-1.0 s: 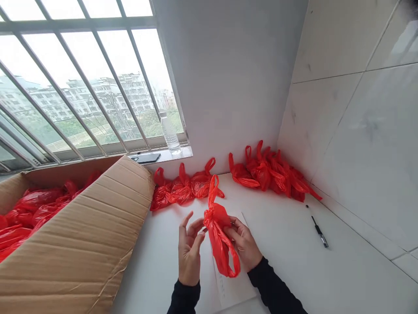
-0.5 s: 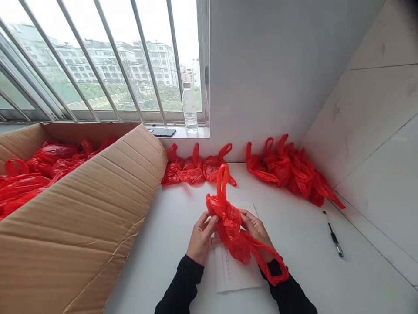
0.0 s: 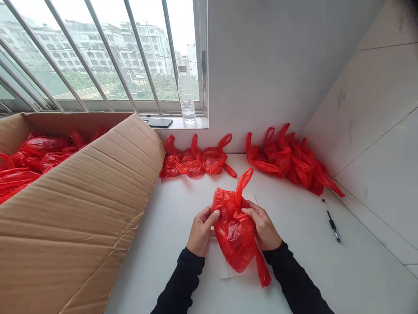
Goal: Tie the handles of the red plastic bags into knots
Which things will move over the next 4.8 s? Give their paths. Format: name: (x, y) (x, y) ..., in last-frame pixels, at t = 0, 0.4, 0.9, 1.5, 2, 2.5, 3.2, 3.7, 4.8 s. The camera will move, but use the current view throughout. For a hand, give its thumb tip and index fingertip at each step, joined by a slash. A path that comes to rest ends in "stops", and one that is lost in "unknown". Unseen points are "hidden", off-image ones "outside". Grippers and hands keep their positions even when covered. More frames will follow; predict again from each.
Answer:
red plastic bag: (234, 229) (236, 230) (237, 235) (235, 232) (243, 214) (236, 209) (238, 207) (236, 207) (222, 212)
left hand: (221, 211)/(223, 208) (227, 216)/(222, 206) (219, 209)/(224, 207) (228, 215)/(226, 206) (236, 222)/(236, 210) (225, 212)/(221, 200) (227, 213)/(225, 200) (222, 210)/(220, 202) (212, 203)/(222, 201)
right hand: (242, 207)/(236, 205) (234, 217)/(234, 202) (235, 215)/(231, 215) (235, 219)/(230, 212) (247, 203)/(244, 198) (239, 210)/(238, 197) (242, 207)/(239, 198) (236, 216)/(236, 197) (240, 211)/(236, 202)

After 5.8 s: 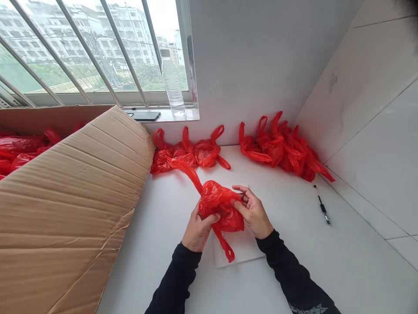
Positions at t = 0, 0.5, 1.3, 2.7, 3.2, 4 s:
red plastic bag: (221, 208) (221, 209) (213, 205) (225, 222) (218, 231) (172, 206)
left hand: (221, 212)/(218, 199) (223, 210)/(217, 194) (199, 200)/(202, 193) (217, 203)/(212, 199) (209, 206)/(200, 198) (165, 203)/(169, 186)
right hand: (232, 200)/(232, 188) (227, 205)/(228, 191) (226, 207)/(223, 195) (227, 209)/(228, 208) (221, 214)/(217, 217) (227, 205)/(224, 208)

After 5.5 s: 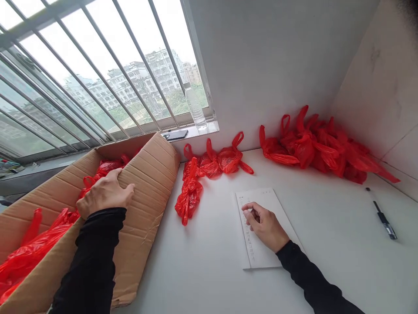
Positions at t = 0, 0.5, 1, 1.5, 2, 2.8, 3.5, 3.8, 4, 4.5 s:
red plastic bag: (277, 151) (277, 151) (277, 151) (277, 151) (279, 140) (251, 190) (246, 212) stops
left hand: (134, 182)/(121, 177) (133, 186)/(124, 175) (156, 186)/(154, 170) (200, 179)/(194, 171) (276, 148)/(273, 147) (228, 195)/(235, 189) (239, 202)/(244, 197) (241, 203)/(245, 201) (239, 202)/(242, 203) (242, 205)/(241, 204)
right hand: (245, 212)/(242, 213) (245, 216)/(242, 218) (242, 218)/(240, 219) (248, 206)/(242, 208) (260, 189)/(257, 191) (264, 192)/(257, 188) (260, 196)/(254, 196) (257, 200)/(257, 197) (260, 196)/(257, 198) (261, 196)/(257, 199)

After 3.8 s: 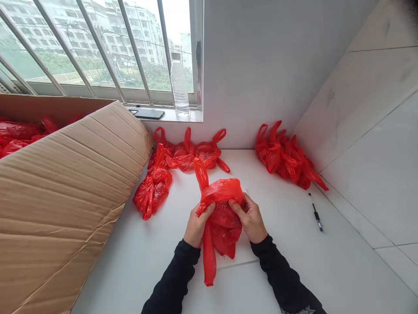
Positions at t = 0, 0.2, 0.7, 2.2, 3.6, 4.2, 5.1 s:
red plastic bag: (221, 216) (220, 216) (220, 216) (222, 219) (226, 218) (222, 215) (237, 210)
left hand: (214, 204)/(217, 202) (212, 202)/(214, 204) (214, 207)/(212, 206) (216, 204)/(216, 211) (220, 205)/(219, 212) (214, 201)/(215, 204) (230, 222)/(235, 202)
right hand: (231, 201)/(230, 199) (235, 198)/(230, 199) (236, 198)/(231, 201) (235, 199)/(233, 211) (236, 200)/(232, 212) (238, 197)/(237, 199) (240, 197)/(234, 200)

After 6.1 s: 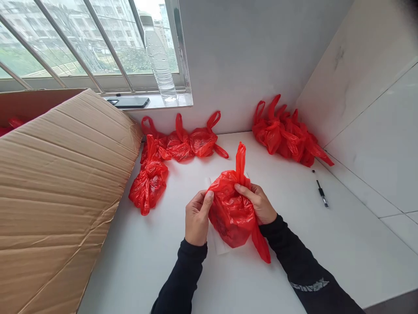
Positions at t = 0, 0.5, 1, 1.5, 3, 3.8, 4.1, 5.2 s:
red plastic bag: (232, 209) (232, 208) (234, 211) (226, 199) (218, 196) (217, 195) (221, 192) (226, 190)
left hand: (213, 193)/(218, 193) (211, 193)/(209, 181) (221, 201)/(221, 185) (214, 195)/(203, 177) (206, 192)/(200, 192) (202, 191)/(198, 190) (206, 194)/(195, 184) (211, 196)/(194, 179)
right hand: (237, 185)/(234, 191) (236, 185)/(234, 193) (236, 185)/(232, 191) (239, 183)/(239, 169) (222, 210)/(217, 187) (230, 199)/(223, 181) (243, 182)/(242, 169) (249, 177)/(245, 182)

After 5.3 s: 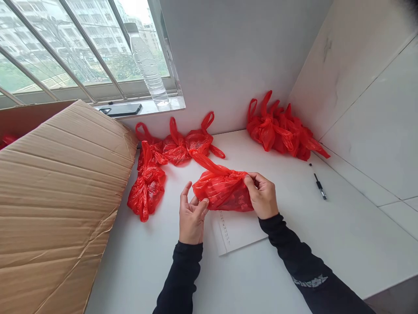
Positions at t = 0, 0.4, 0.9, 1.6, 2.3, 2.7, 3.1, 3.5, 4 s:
red plastic bag: (223, 190) (213, 188) (210, 193) (210, 196) (210, 197) (205, 198) (203, 194) (202, 189) (200, 189)
left hand: (209, 197)/(190, 182) (205, 193)/(218, 192) (211, 202)/(207, 191) (209, 198)/(211, 191) (200, 196)/(204, 193) (204, 195)/(204, 190) (199, 193)/(200, 184) (211, 205)/(203, 186) (209, 203)/(203, 184)
right hand: (246, 176)/(243, 180) (217, 218)/(213, 213) (229, 187)/(225, 185) (227, 191)/(227, 186) (231, 186)/(230, 181) (228, 190)/(225, 180) (224, 194)/(224, 176) (224, 194)/(221, 186) (223, 196)/(221, 193)

